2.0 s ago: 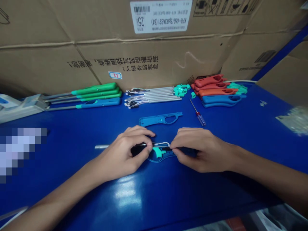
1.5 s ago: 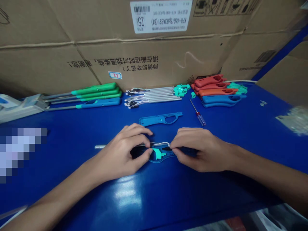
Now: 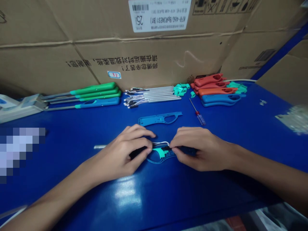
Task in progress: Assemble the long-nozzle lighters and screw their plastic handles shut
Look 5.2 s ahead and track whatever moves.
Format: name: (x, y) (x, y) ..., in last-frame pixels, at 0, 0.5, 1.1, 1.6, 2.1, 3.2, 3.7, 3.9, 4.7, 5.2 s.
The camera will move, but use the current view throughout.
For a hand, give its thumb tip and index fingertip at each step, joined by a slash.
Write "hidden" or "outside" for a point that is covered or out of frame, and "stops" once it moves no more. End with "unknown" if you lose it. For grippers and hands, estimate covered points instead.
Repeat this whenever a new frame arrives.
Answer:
metal nozzle tube with wires and igniter: (140, 147) (142, 147) (107, 148) (107, 148) (107, 148) (106, 147) (132, 144) (132, 142) (131, 151) (139, 149)
left hand: (150, 147)/(153, 152) (149, 149)/(150, 151) (159, 156)/(158, 151) (157, 155)/(157, 151) (157, 154)/(157, 150) (154, 153)/(155, 144) (139, 145)/(143, 140) (138, 143)/(142, 140) (143, 152)/(146, 144) (157, 156)/(154, 148)
right hand: (176, 149)/(172, 156) (176, 149)/(172, 156) (178, 156)/(173, 162) (176, 156)/(172, 162) (177, 155)/(172, 162) (176, 153)/(172, 159) (175, 153)/(172, 159) (175, 153)/(172, 160) (175, 152)/(168, 157) (174, 152)/(166, 156)

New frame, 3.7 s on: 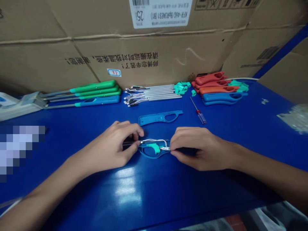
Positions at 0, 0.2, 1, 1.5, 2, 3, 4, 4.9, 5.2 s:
metal nozzle tube with wires and igniter: (132, 142) (132, 141) (131, 149) (140, 147) (140, 147) (142, 145) (143, 143) stops
left hand: (139, 143)/(143, 139) (138, 141)/(142, 138) (143, 150)/(146, 142) (158, 155)/(154, 147) (156, 153)/(154, 146) (155, 153)/(153, 146) (155, 149)/(153, 144) (152, 149)/(150, 145) (151, 148)/(149, 144)
right hand: (176, 151)/(172, 158) (176, 152)/(172, 158) (176, 151)/(169, 155) (175, 150)/(167, 155) (173, 150)/(164, 152) (172, 150)/(164, 151) (172, 148)/(168, 152) stops

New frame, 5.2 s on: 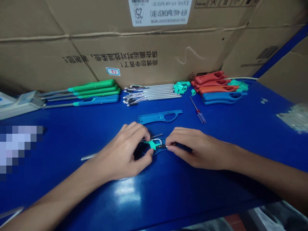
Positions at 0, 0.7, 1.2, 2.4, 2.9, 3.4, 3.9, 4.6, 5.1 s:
metal nozzle tube with wires and igniter: (143, 141) (143, 141) (144, 141) (142, 141) (142, 141) (143, 142) (91, 153) stops
right hand: (169, 148)/(167, 152) (169, 149)/(167, 152) (167, 149)/(165, 153) (170, 148)/(164, 152) (170, 149)/(162, 152) (170, 150)/(165, 156) (169, 153)/(160, 151) (169, 153)/(159, 148) (170, 153)/(166, 155)

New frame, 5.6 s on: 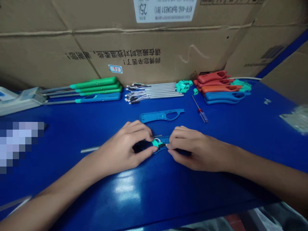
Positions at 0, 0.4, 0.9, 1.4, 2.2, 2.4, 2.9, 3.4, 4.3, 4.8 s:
metal nozzle tube with wires and igniter: (92, 150) (92, 150) (92, 150) (93, 148) (140, 140) (141, 140) (138, 141) (130, 142) (134, 140) (135, 139)
left hand: (154, 148)/(151, 146) (155, 147)/(152, 146) (154, 147)/(154, 143) (153, 146)/(157, 136) (149, 150)/(153, 141) (151, 150)/(152, 142) (151, 150)/(149, 142) (134, 146)/(134, 141) (134, 142)/(135, 145) (133, 141)/(135, 145)
right hand: (171, 150)/(174, 158) (171, 151)/(174, 157) (172, 147)/(167, 150) (169, 148)/(158, 143) (170, 147)/(161, 143) (171, 147)/(159, 140) (170, 147)/(161, 141) (171, 148)/(161, 142) (171, 148)/(162, 145) (171, 147)/(162, 144)

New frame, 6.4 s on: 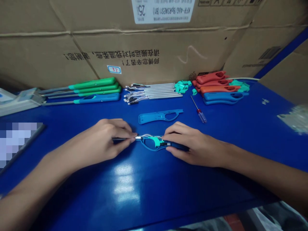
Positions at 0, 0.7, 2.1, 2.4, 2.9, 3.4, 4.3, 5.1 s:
metal nozzle tube with wires and igniter: (136, 138) (136, 138) (135, 141) (133, 140) (132, 140) (130, 141) (133, 141) (130, 142)
left hand: (133, 139)/(136, 143) (132, 139)/(135, 144) (145, 147)/(150, 142) (141, 141)/(145, 144) (141, 139)/(143, 141) (141, 140)/(143, 142) (142, 142)/(145, 142) (145, 149)/(145, 148)

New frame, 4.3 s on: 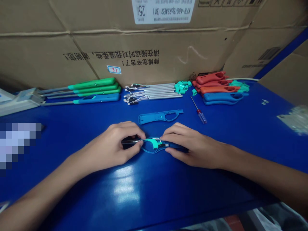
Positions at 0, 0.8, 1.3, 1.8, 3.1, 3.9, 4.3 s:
blue plastic lighter handle half: (160, 149) (160, 149) (160, 149) (160, 150) (156, 155) (162, 144) (162, 145)
metal nozzle tube with wires and igniter: (133, 142) (130, 143) (130, 143) (130, 143) (76, 158) (93, 147) (93, 147)
mint green plastic trigger: (154, 143) (154, 143) (154, 143) (154, 143) (148, 150) (150, 145) (151, 145)
left hand: (142, 143)/(145, 143) (145, 150)/(146, 149) (142, 147)/(145, 144) (142, 149)/(144, 146) (154, 158)/(158, 148) (153, 153)/(160, 143) (155, 152)/(159, 141)
right hand: (168, 150)/(158, 145) (168, 150)/(158, 144) (168, 150)/(159, 144) (168, 150)/(159, 145) (166, 159)/(158, 153) (293, 124)/(290, 127) (289, 127)/(291, 131)

